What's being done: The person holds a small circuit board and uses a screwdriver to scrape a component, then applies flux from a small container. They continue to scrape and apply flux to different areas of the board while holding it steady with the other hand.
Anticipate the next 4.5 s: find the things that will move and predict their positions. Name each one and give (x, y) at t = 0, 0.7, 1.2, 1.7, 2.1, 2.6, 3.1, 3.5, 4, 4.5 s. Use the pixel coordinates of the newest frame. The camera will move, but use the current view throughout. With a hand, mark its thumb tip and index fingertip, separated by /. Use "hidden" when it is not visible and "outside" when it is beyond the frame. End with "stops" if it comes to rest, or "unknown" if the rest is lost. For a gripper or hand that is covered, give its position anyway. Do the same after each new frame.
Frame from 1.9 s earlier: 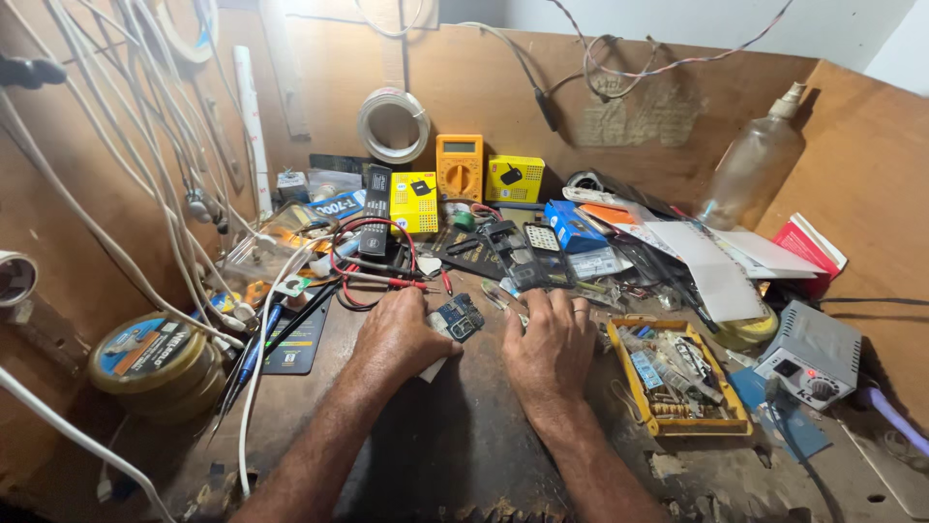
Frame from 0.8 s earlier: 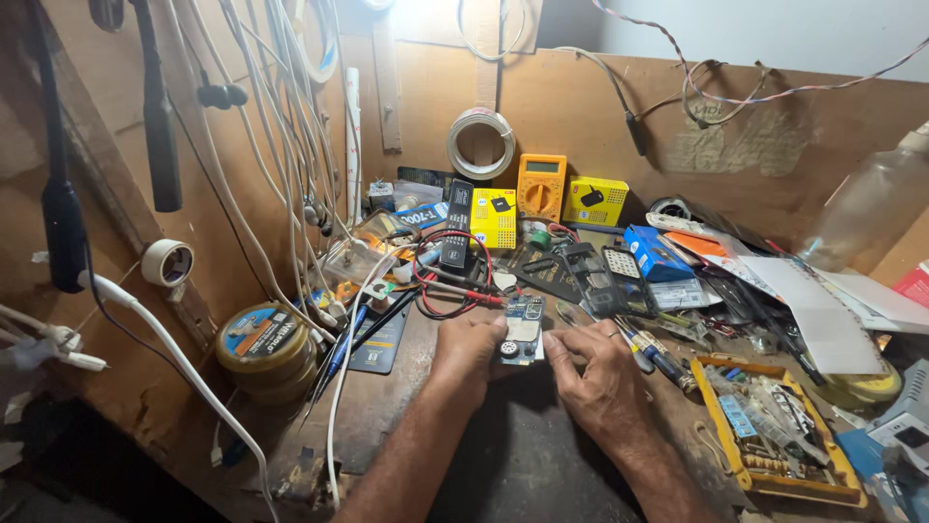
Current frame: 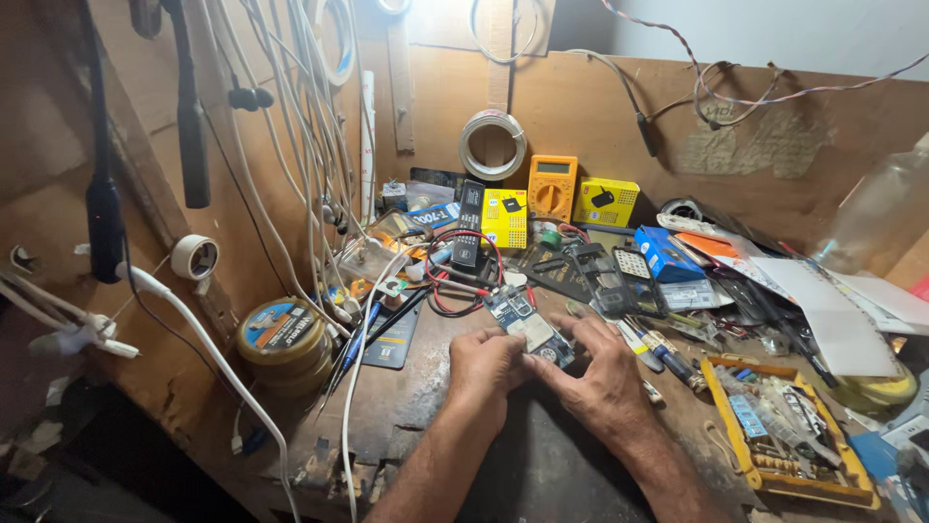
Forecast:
small phone circuit board: (531, 328) (534, 328) (538, 328) (514, 304) (508, 295) (510, 293) (506, 297) (506, 320) stops
small grey metal shield: hidden hidden hidden hidden hidden hidden (583, 288) (583, 298) (583, 309) (582, 320)
white and green toothbrush: (636, 370) (636, 370) (636, 370) (636, 370) (636, 370) (636, 370) (622, 327) (615, 305) (600, 306) (577, 297)
left hand: (520, 337)/(527, 334) (530, 340)/(533, 333) (531, 339)/(535, 332) (540, 316)/(503, 269) (506, 318)/(500, 270) (517, 318)/(506, 270) (516, 321)/(506, 272) (516, 339)/(504, 298) stops
right hand: (534, 367)/(553, 321) (537, 372)/(551, 321) (539, 366)/(558, 322) (585, 308)/(573, 302) (553, 293)/(541, 289) (544, 297)/(540, 285) (586, 286)/(586, 280) (592, 342)/(611, 333) (573, 331)/(584, 339) (560, 348)/(554, 319)

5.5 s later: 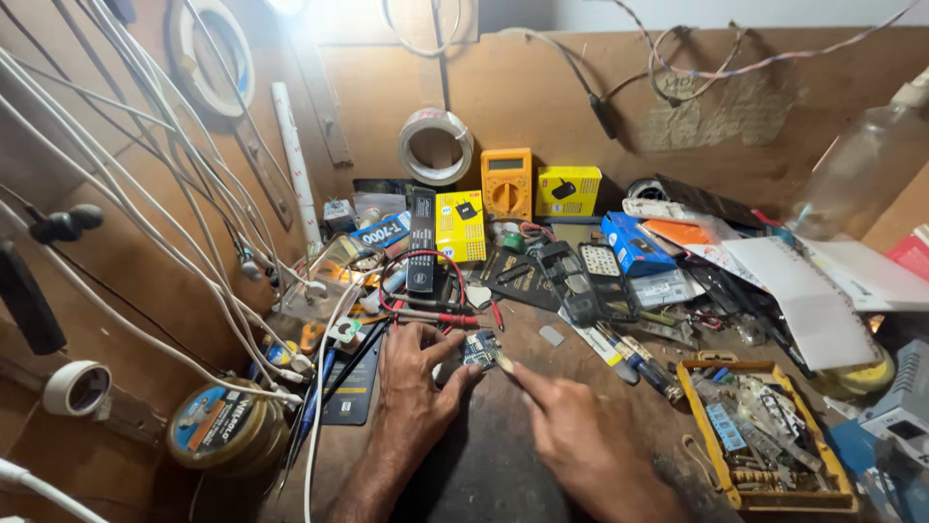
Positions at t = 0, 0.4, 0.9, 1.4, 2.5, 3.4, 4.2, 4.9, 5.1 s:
small phone circuit board: (466, 357) (467, 360) (472, 359) (486, 362) (487, 365) (477, 371) stops
white and green toothbrush: (515, 372) (539, 368) (593, 338) (590, 350) (606, 363) stops
purple soldering iron: hidden hidden hidden hidden outside (877, 490) (614, 376) (704, 401) outside
left hand: (479, 370)/(461, 337) (476, 375)/(461, 338) (484, 378)/(469, 343) (504, 383)/(484, 342) (497, 369)/(490, 332) (768, 445)/(772, 458) (620, 374)/(635, 396) (527, 376)/(524, 336) (633, 391)/(630, 334)
right hand: (530, 401)/(508, 364) (544, 381)/(547, 356) (598, 357)/(611, 336) (571, 361)/(604, 334) outside outside (651, 399)/(612, 392) (680, 392)/(680, 384) (872, 451)/(888, 446)

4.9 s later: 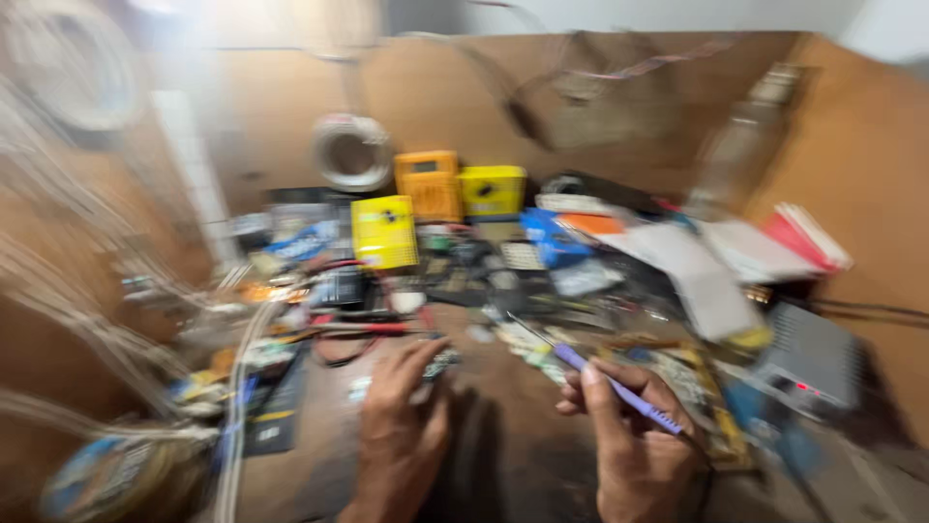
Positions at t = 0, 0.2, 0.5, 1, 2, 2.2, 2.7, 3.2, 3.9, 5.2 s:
small phone circuit board: (409, 376) (409, 376) (409, 376) (409, 376) (409, 376) (409, 376) (409, 358) (405, 367) (350, 412) (350, 412)
purple soldering iron: (610, 385) (793, 434) outside outside (887, 441) hidden hidden hidden hidden hidden
dark-handled screwdriver: (557, 347) (557, 347) (557, 347) (557, 347) (557, 347) (557, 347) (552, 338) (576, 334) (489, 347) (465, 371)
round amber flux container: (109, 479) (109, 479) (109, 479) (109, 479) (109, 479) (109, 479) (109, 479) (109, 479) (109, 479) outside
flux lid with blue label: (99, 471) (99, 471) (99, 471) (99, 471) (99, 471) (99, 471) (99, 471) (99, 471) (99, 471) outside
left hand: (447, 378)/(440, 338) (548, 381)/(541, 325) (786, 428)/(780, 345) (678, 424)/(674, 376) (466, 392)/(467, 360) (429, 374)/(423, 346) (419, 378)/(403, 341) (416, 384)/(398, 345) (216, 471)/(189, 428) (214, 516)/(41, 510)
right hand: (592, 376)/(592, 367) (753, 411)/(765, 404) outside (892, 433)/(898, 446) (551, 358)/(569, 341) (549, 355)/(565, 338) (555, 354)/(570, 341) (581, 344)/(596, 325) (498, 356)/(490, 356) (469, 381)/(462, 371)

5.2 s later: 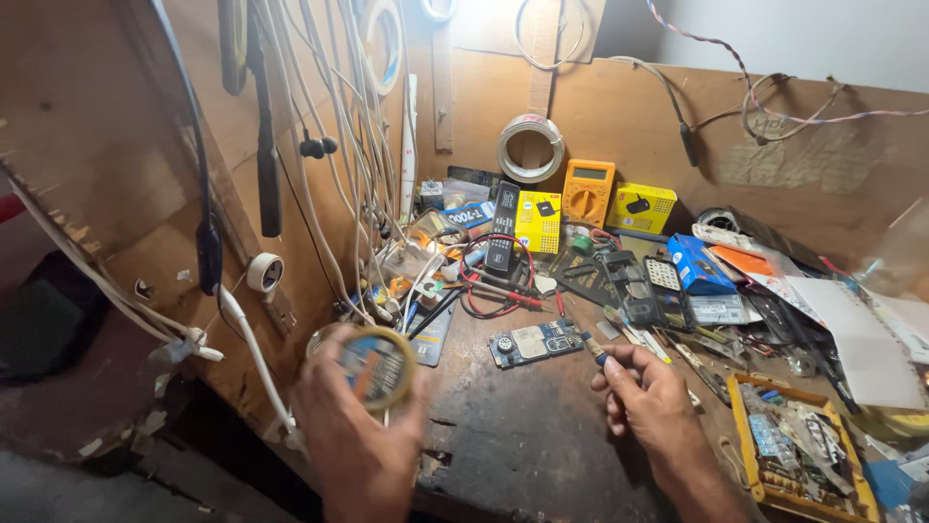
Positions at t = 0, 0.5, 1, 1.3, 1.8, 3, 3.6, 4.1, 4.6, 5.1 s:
dark-handled screwdriver: (604, 359) (591, 339) (548, 302) (554, 313) (562, 326) (572, 311) (638, 274) (596, 292) (536, 307) (531, 313)
round amber flux container: (372, 370) (515, 323) (522, 324) (525, 328) (528, 327) (520, 332) (513, 321) stops
flux lid with blue label: (370, 368) (519, 319) (525, 321) (530, 324) (532, 323) (543, 315) (626, 273) (610, 280) stops
left hand: (430, 374)/(344, 323) (541, 344)/(491, 262) (533, 345)/(482, 260) (531, 348)/(492, 266) (538, 353)/(495, 269) (550, 349)/(531, 298) (540, 346)/(504, 283) (538, 343)/(500, 281) stops
right hand: (609, 367)/(601, 358) (545, 352)/(576, 324) (506, 358)/(534, 287) (516, 358)/(522, 298) (513, 352)/(522, 306) (536, 328)/(541, 309) (598, 293)/(650, 270) (588, 297)/(588, 283) (531, 306)/(532, 300) (527, 309)/(527, 302)

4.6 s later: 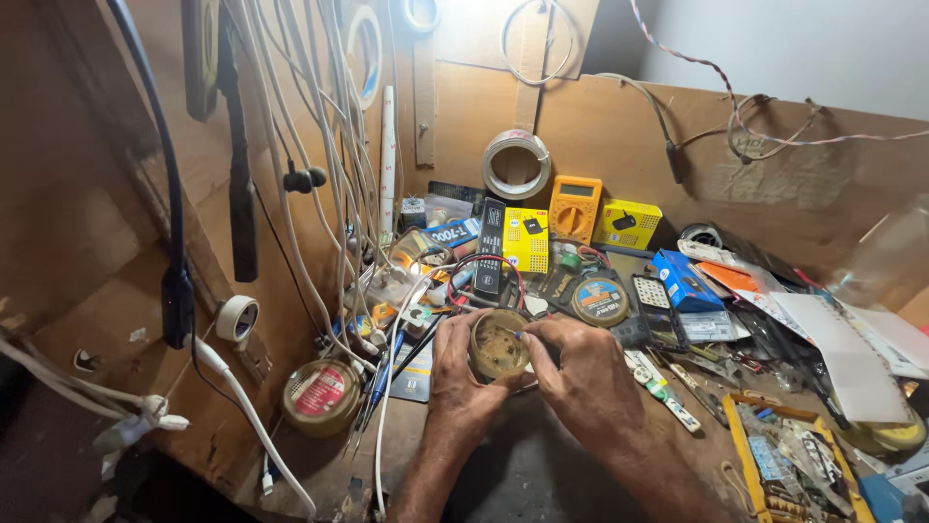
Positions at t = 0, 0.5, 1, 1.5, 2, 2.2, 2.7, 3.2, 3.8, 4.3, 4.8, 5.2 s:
small phone circuit board: (525, 378) (525, 378) (525, 378) (525, 378) (525, 378) (525, 378) (525, 378) (553, 361) (508, 382) (498, 372) stops
dark-handled screwdriver: (533, 340) (527, 345) (558, 353) (587, 358) (583, 364) (594, 371) (595, 366) (617, 373) (612, 375) (603, 371) (600, 353) (589, 360)
round amber flux container: (499, 346) (499, 347) (500, 346) (487, 337) (333, 390) (320, 389) (317, 379) stops
left hand: (531, 376)/(491, 316) (529, 377)/(491, 316) (530, 377)/(490, 317) (520, 367)/(457, 308) (376, 410)/(271, 389) (363, 398)/(266, 375) (509, 417)/(489, 364) (566, 383)/(544, 338) (523, 369)/(518, 338) (516, 356)/(519, 334) (519, 345)/(518, 333) (520, 346)/(518, 332)
right hand: (528, 340)/(528, 332) (524, 342)/(522, 333) (567, 351)/(554, 352) (599, 356)/(581, 356) (598, 365)/(578, 357) (610, 370)/(592, 364) (606, 380)/(597, 364) (619, 378)/(621, 368) (613, 380)/(614, 366) (604, 378)/(604, 362) (601, 359)/(601, 344) (596, 370)/(596, 352)

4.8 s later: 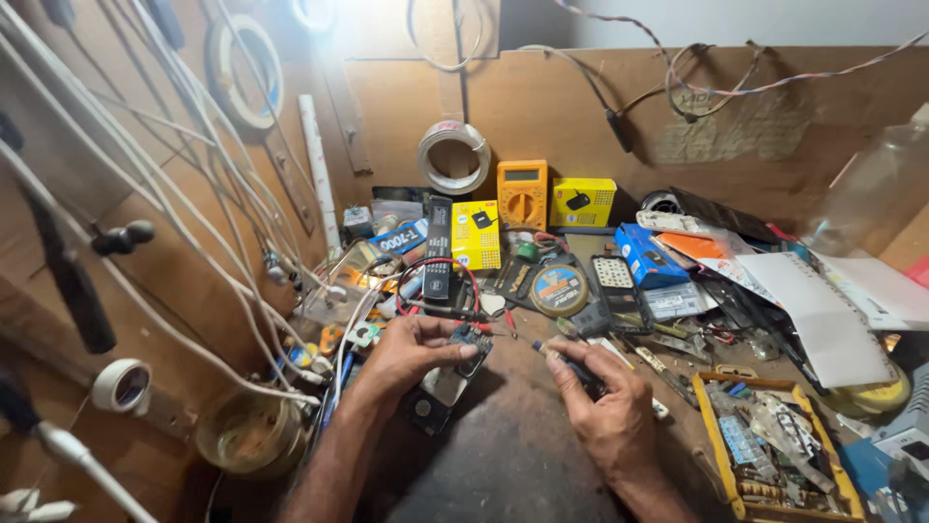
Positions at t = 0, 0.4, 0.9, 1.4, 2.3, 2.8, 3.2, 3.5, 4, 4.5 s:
small phone circuit board: (446, 382) (447, 383) (448, 382) (449, 383) (447, 382) (449, 383) (448, 384) (447, 381) (445, 363) (448, 363)
dark-handled screwdriver: (552, 354) (541, 363) (540, 367) (538, 367) (537, 368) (536, 368) (535, 370) (558, 357) (537, 349) (537, 356)
right hand: (553, 361)/(553, 344) (549, 374)/(548, 353) (551, 378)/(548, 360) (546, 380)/(542, 362) (552, 390)/(542, 362) (548, 387)/(540, 360) (543, 384)/(536, 360) (564, 367)/(564, 349) (546, 348)/(543, 341) (542, 357)/(543, 349)

